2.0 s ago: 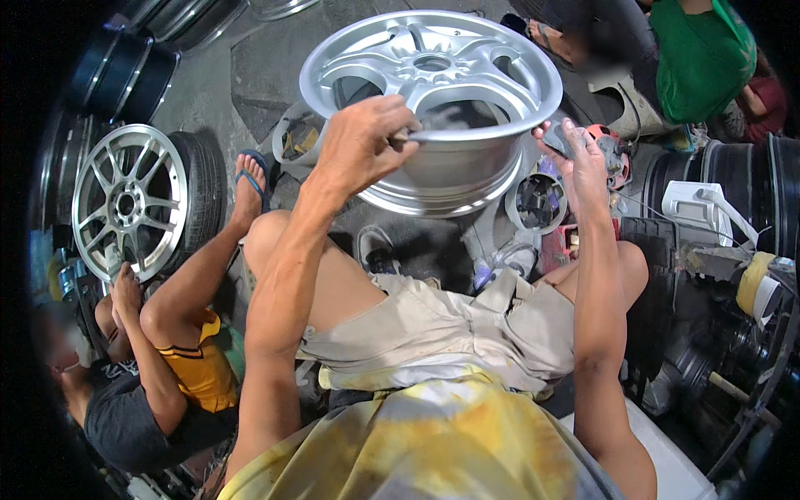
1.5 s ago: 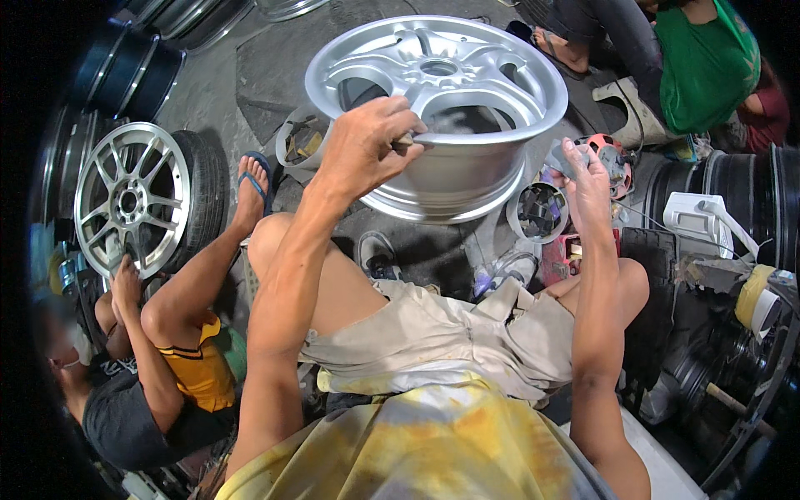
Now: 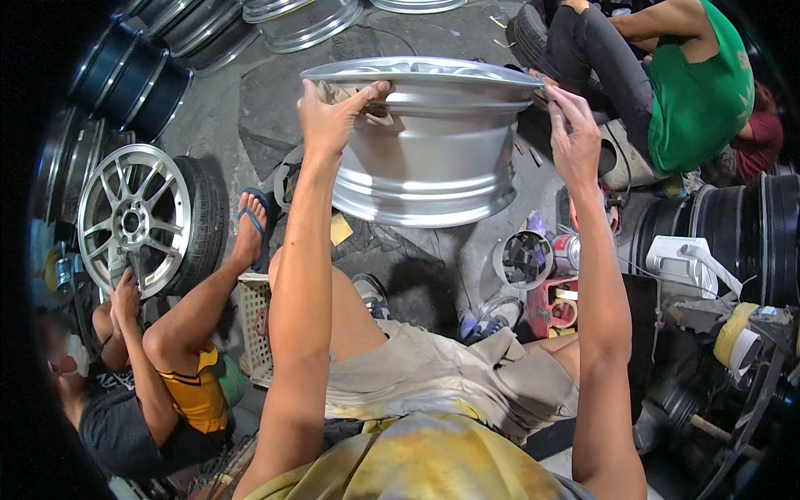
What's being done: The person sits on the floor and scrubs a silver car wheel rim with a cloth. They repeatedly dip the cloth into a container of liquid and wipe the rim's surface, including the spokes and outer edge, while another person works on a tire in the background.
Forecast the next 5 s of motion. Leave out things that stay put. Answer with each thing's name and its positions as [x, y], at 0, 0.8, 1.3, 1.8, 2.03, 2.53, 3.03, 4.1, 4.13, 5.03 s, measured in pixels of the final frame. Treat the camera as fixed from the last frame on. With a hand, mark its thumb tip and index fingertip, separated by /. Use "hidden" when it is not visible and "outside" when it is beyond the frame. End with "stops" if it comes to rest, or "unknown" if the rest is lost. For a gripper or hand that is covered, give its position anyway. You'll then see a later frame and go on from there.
silver five-spoke wheel rim: [422, 135] [418, 141] [409, 139] [404, 141] [408, 143] [413, 143] stops
small gray sanding cloth: [545, 96] [529, 143] [509, 160] [478, 134] [507, 161] [475, 125] [409, 121] [487, 121] [476, 114] [493, 121]
crumpled beige rag: [356, 102] [339, 112] [356, 69] [365, 74] [359, 76] [346, 79] [341, 84] [330, 88] [332, 86] [338, 87]
left hand: [377, 88]/[343, 82] [349, 97]/[348, 91] [360, 57]/[362, 58] [364, 58]/[357, 56] [362, 60]/[355, 59] [349, 67]/[351, 62] [348, 70]/[353, 69] [334, 79]/[323, 72] [335, 80]/[323, 73] [338, 71]/[329, 70]
right hand: [556, 110]/[553, 92] [512, 147]/[514, 135] [485, 160]/[500, 157] [470, 149]/[497, 142] [473, 159]/[502, 161] [468, 142]/[497, 144] [421, 132]/[429, 116] [467, 131]/[490, 125] [464, 127]/[490, 122] [479, 133]/[504, 124]

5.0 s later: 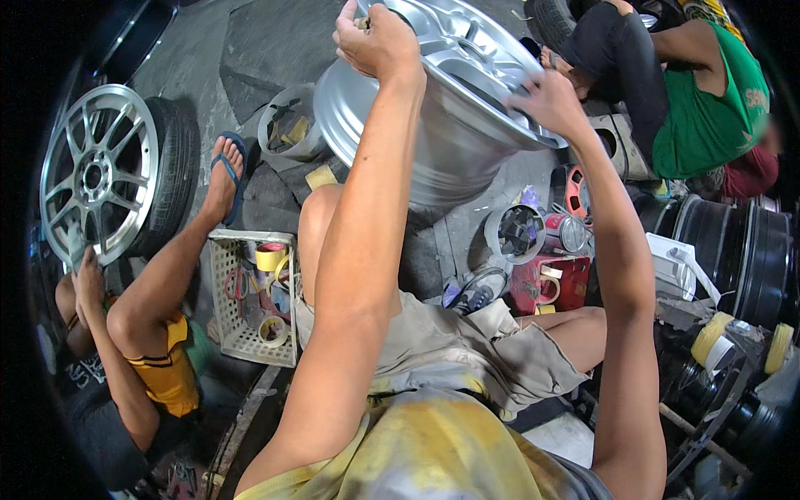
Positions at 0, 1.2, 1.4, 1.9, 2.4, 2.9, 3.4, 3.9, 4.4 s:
silver five-spoke wheel rim: [440, 97] [436, 98] [434, 92] [438, 92] [440, 89] [435, 94] [441, 95] [449, 113] [440, 138]
small gray sanding cloth: [520, 92] [435, 60] [504, 99] [517, 117] [519, 123] [524, 128] [552, 89] [539, 180] [503, 214]
crumpled beige rag: [361, 24] [357, 30] [355, 32] [359, 38] [362, 42] [361, 40] [362, 45] [337, 115] [344, 201]
left hand: [369, 5]/[353, 4] [368, 18]/[350, 14] [366, 17]/[350, 12] [367, 22]/[352, 15] [368, 28]/[353, 19] [361, 26]/[355, 17] [365, 28]/[350, 20] [373, 97]/[342, 93] [357, 180]/[333, 175]
right hand: [504, 101]/[530, 97] [443, 78]/[471, 52] [493, 110]/[532, 97] [503, 126]/[539, 121] [512, 134]/[546, 128] [510, 134]/[547, 139] [542, 89]/[566, 103] [547, 163]/[538, 166] [501, 199]/[501, 205]

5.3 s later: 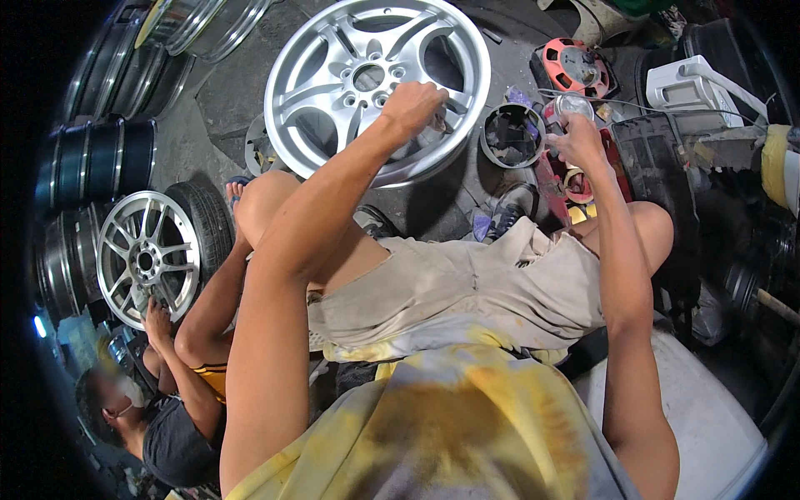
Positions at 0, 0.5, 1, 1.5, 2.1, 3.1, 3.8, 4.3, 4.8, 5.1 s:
silver five-spoke wheel rim: [375, 87] [374, 93] [370, 90] [369, 88] [374, 101] [379, 109] stops
small gray sanding cloth: [555, 129] [529, 102] [477, 93] [431, 139] [383, 191] [444, 170] [419, 187] [493, 119] [441, 173] [422, 172]
crumpled beige rag: [436, 121] [359, 160] [262, 151] [317, 186] [259, 155] [272, 158] [261, 156] [262, 159] stops
left hand: [429, 106]/[432, 103] [342, 168]/[336, 155] [251, 148]/[250, 152] [326, 157]/[320, 171] [285, 138]/[276, 141] [289, 123]/[279, 134] [271, 121]/[276, 134] [271, 121]/[274, 133] [278, 118]/[275, 133] [283, 116]/[276, 133]
right hand: [548, 140]/[557, 130] [525, 112]/[525, 94] [482, 96]/[480, 92] [439, 171]/[427, 152] [388, 206]/[383, 196] [457, 165]/[445, 173] [429, 199]/[429, 194] [477, 151]/[474, 149] [453, 180]/[451, 183] [426, 177]/[414, 173]

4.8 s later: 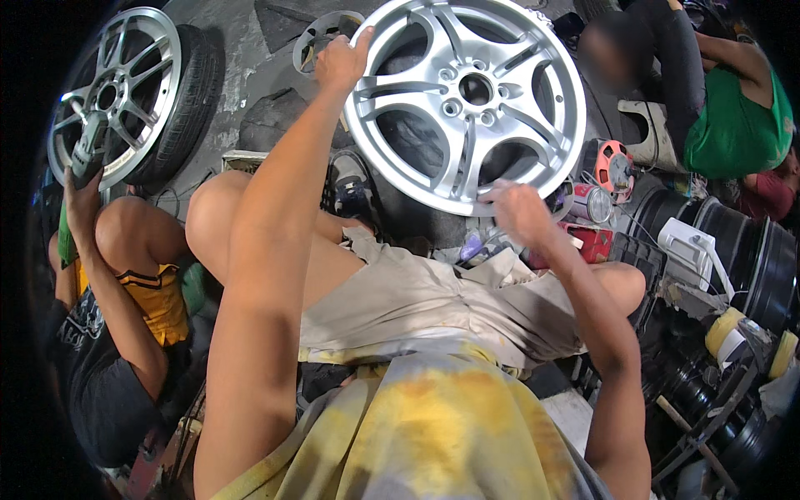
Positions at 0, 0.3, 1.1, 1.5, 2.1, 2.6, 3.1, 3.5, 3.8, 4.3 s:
small gray sanding cloth: [492, 194] [493, 189] [430, 193] [432, 159] [435, 107] [366, 98] hidden hidden hidden hidden
right hand: [501, 207]/[494, 207] [494, 195]/[484, 184] [434, 193]/[428, 187] [458, 155]/[447, 133] [439, 115]/[434, 98] [382, 121]/[372, 107] [490, 122]/[479, 100] [475, 114]/[454, 96] [500, 96]/[485, 78] [513, 151]/[498, 131]

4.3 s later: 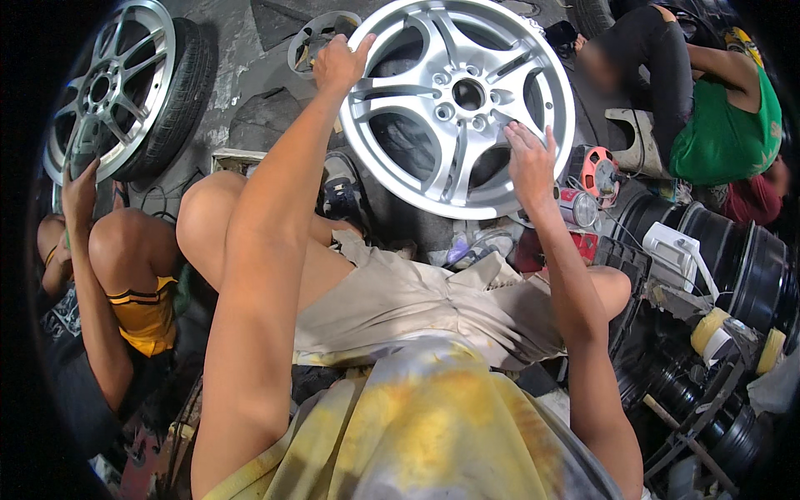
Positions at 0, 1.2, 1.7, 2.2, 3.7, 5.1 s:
small gray sanding cloth: hidden [481, 118] [469, 162] [474, 137] [513, 137] [557, 193]
crumpled beige rag: hidden [318, 61] [318, 63] [322, 61] [342, 34] [538, 139]
left hand: [375, 37]/[346, 48] [375, 38]/[347, 48] [376, 37]/[350, 44] [374, 38]/[347, 40] [393, 46]/[386, 27] [524, 158]/[541, 158]
right hand: [503, 156]/[489, 136] [491, 139]/[479, 126] [480, 176]/[468, 167] [476, 159]/[470, 150] [514, 151]/[513, 136] [554, 189]/[557, 187]

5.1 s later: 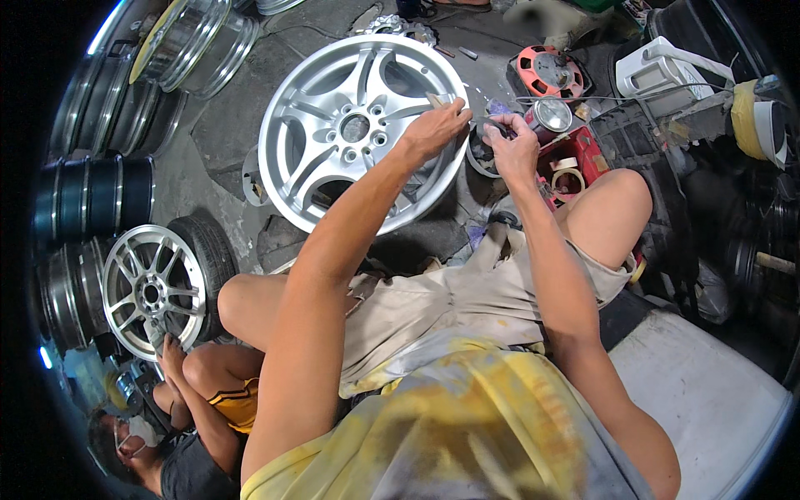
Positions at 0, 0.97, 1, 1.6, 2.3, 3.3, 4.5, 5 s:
small gray sanding cloth: [495, 127] [450, 121] [449, 118] [445, 122] [400, 132] [412, 107] [428, 50] [409, 60]
crumpled beige rag: [440, 102] [318, 196] [304, 182] [280, 173] [290, 162] [282, 159] [261, 171] [268, 168]
left hand: [446, 126]/[457, 113] [314, 199]/[311, 184] [309, 194]/[304, 180] [284, 177]/[271, 171] [293, 171]/[282, 163] [285, 164]/[275, 160] [266, 176]/[256, 170] [272, 171]/[261, 164]
right hand: [489, 128]/[492, 123] [447, 136]/[447, 116] [447, 136]/[448, 117] [444, 122]/[440, 113] [407, 141]/[397, 136] [425, 114]/[417, 107] [425, 45]/[420, 41] [425, 71]/[413, 66]

